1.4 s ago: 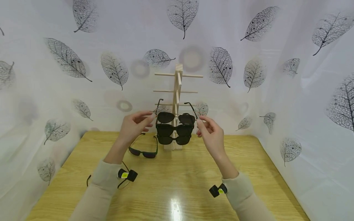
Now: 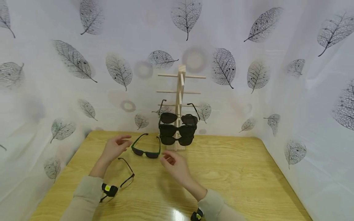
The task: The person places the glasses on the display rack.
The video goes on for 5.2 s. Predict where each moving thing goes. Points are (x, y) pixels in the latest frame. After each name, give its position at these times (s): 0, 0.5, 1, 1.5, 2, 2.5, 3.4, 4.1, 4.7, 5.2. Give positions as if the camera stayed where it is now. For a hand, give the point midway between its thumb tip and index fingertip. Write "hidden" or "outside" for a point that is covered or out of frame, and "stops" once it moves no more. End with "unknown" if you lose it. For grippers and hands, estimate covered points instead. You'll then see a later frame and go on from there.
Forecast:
green-framed sunglasses: (145, 153) (145, 153) (144, 153) (145, 153) (144, 153) (142, 152) (136, 153) (132, 151) (132, 148) (134, 141)
left hand: (131, 139) (130, 143) (131, 145) (134, 146) (134, 147) (131, 145) (123, 147) (116, 144) (114, 143) (116, 135)
right hand: (160, 156) (153, 156) (154, 155) (154, 154) (154, 153) (152, 153) (148, 150) (146, 147) (148, 143) (152, 135)

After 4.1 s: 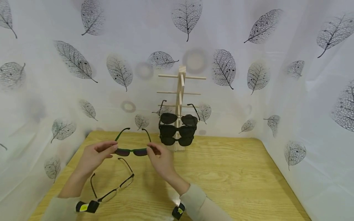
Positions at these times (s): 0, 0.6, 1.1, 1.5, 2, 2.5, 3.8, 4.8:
green-framed sunglasses: (132, 151) (132, 148) (134, 140) (140, 132) (151, 126) (161, 119) (176, 111) (180, 104)
left hand: (116, 144) (114, 143) (116, 135) (121, 127) (132, 119) (142, 112) (159, 102) (164, 95)
right hand: (146, 147) (148, 143) (151, 135) (159, 127) (170, 122) (182, 116) (196, 108) (199, 99)

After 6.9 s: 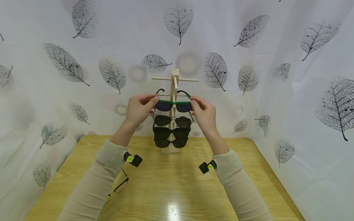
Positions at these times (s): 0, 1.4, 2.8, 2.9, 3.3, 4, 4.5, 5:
left hand: (158, 97) (150, 113) (100, 171) (97, 175) (87, 186) (89, 191) (94, 195) (94, 195)
right hand: (191, 99) (192, 112) (144, 159) (143, 160) (137, 165) (132, 169) (127, 175) (124, 177)

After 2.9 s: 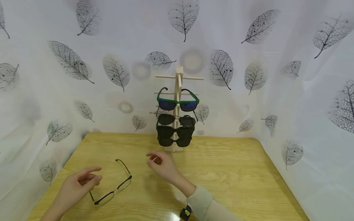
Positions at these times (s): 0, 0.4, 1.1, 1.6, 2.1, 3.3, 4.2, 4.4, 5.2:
clear-lens eyeglasses with thin black frame: (116, 190) (116, 190) (116, 190) (116, 190) (115, 190) (115, 186) (121, 167) (124, 159) (137, 133)
left hand: (100, 172) (91, 182) (93, 188) (98, 192) (98, 192) (96, 186) (100, 161) (102, 153) (114, 126)
right hand: (146, 159) (140, 163) (135, 168) (130, 173) (127, 175) (126, 170) (135, 151) (139, 144) (156, 120)

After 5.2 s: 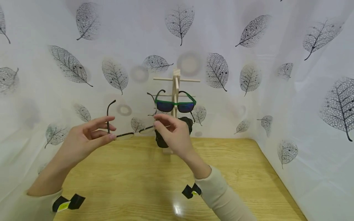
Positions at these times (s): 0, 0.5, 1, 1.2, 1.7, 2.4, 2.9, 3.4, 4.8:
clear-lens eyeglasses with thin black frame: (136, 133) (143, 118) (156, 101) (160, 98) (169, 92) (177, 88) stops
left hand: (113, 127) (119, 110) (133, 93) (137, 89) (148, 82) (158, 77) (159, 78) stops
right hand: (154, 121) (163, 106) (177, 92) (181, 90) (190, 86) (196, 82) stops

